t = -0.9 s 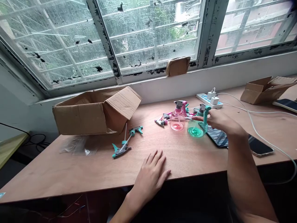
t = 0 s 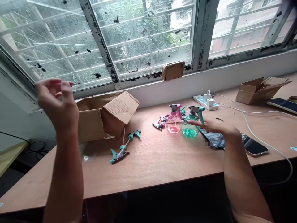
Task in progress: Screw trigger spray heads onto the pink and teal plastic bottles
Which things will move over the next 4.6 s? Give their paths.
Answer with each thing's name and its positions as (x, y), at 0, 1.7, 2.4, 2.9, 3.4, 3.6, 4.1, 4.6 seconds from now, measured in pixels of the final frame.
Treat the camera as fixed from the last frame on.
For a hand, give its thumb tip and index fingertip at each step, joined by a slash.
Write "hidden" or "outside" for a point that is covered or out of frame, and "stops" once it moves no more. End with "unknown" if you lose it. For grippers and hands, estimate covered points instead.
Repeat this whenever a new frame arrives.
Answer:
clear pink plastic bottle: hidden hidden hidden (90, 95) (140, 148) (140, 149) (140, 152) (145, 151)
pink and grey trigger spray head: (158, 126) (158, 126) (158, 126) (158, 126) (158, 126) (158, 126) (158, 126) (152, 132)
large open cardboard box: (98, 118) hidden hidden (92, 122) stops

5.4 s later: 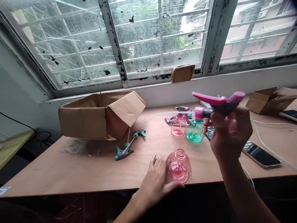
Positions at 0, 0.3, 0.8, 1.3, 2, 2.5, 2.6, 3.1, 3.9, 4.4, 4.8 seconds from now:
clear pink plastic bottle: (179, 167) (178, 166) (178, 166) (178, 167) (178, 168) (176, 166) (175, 166) (176, 163) (173, 162) stops
pink and grey trigger spray head: (220, 105) (231, 108) (220, 107) (178, 145) (175, 147) (174, 146) (173, 146) (175, 144) (172, 143) (171, 147) (177, 141)
left hand: (183, 187)/(173, 156) (179, 185)/(173, 155) (181, 186)/(173, 156) (181, 186)/(173, 155) (180, 185)/(172, 152) (178, 182)/(172, 152) (178, 180)/(171, 150) (183, 185)/(171, 149) (175, 174)/(167, 148) (176, 176)/(168, 149) (177, 177)/(169, 149)
right hand: (211, 116)/(219, 111) (232, 114)/(233, 107) (225, 110)/(221, 104) (182, 145)/(179, 142) (180, 152)/(168, 143) (180, 158)/(165, 138) (179, 158)/(165, 138) (178, 153)/(168, 138) (178, 148)/(167, 129) (175, 153)/(165, 125) (178, 147)/(166, 126)

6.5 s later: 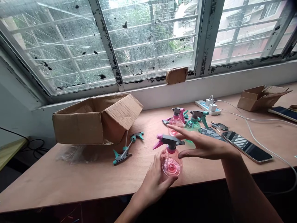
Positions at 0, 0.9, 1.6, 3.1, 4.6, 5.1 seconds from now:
left hand: (178, 177)/(168, 149) (178, 177)/(167, 149) (177, 177)/(168, 150) (172, 174)/(162, 147) (175, 175)/(166, 148) (175, 178)/(166, 148)
right hand: (178, 157)/(165, 126) (173, 153)/(159, 132) (175, 147)/(165, 125) (182, 166)/(169, 147) (168, 153)/(157, 133) (171, 157)/(160, 146)

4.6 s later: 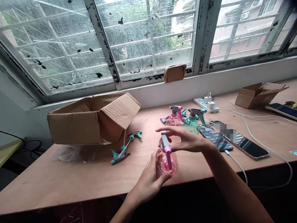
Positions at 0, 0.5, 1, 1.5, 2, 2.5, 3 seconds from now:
clear pink plastic bottle: (167, 162) (168, 163) (163, 159) (161, 159) (170, 169) (168, 166) (169, 166)
pink and grey trigger spray head: (166, 144) (167, 147) (157, 141) (156, 141) (163, 150) (162, 149) (164, 147)
left hand: (172, 173)/(164, 147) (173, 176)/(163, 147) (166, 165)/(157, 144) (167, 168)/(159, 145) (171, 182)/(167, 156) (171, 178)/(166, 157) (171, 175)/(164, 153)
right hand: (165, 152)/(154, 132) (168, 156)/(157, 145) (157, 146)/(151, 138) (157, 148)/(151, 125) (158, 153)/(157, 150) (155, 140)/(157, 145) (160, 139)/(160, 143)

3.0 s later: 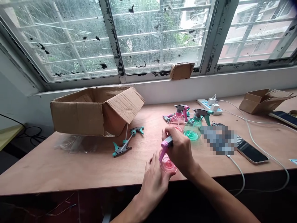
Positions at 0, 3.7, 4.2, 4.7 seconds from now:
clear pink plastic bottle: (168, 162) (157, 128) stops
pink and grey trigger spray head: (167, 143) (159, 111) stops
right hand: (165, 135)/(164, 139) (160, 144)/(164, 141) stops

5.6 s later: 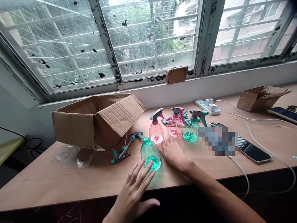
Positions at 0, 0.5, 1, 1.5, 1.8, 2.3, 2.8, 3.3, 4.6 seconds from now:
clear teal plastic bottle: (151, 155) (151, 152) (143, 161) (139, 159) (141, 160) (150, 169) (169, 166) (173, 164) (174, 164)
teal and grey trigger spray head: (136, 136) (136, 136) (136, 136) (136, 136) (133, 137) (138, 129) (174, 110) (198, 100) (179, 141)
left hand: (157, 199)/(156, 171) (157, 174)/(144, 147) (153, 174)/(139, 152) (150, 171)/(138, 156) (151, 172)/(136, 151) (158, 194)/(150, 157) (179, 194)/(166, 152) (184, 190)/(170, 152) (182, 188)/(170, 150)
right hand: (161, 148)/(164, 145) (161, 158)/(158, 147) (157, 153)/(151, 155) (134, 143)/(137, 140) (135, 142)/(137, 139) (143, 127)/(142, 135) (188, 116)/(183, 112) (211, 110)/(207, 107) (184, 139)/(177, 135)

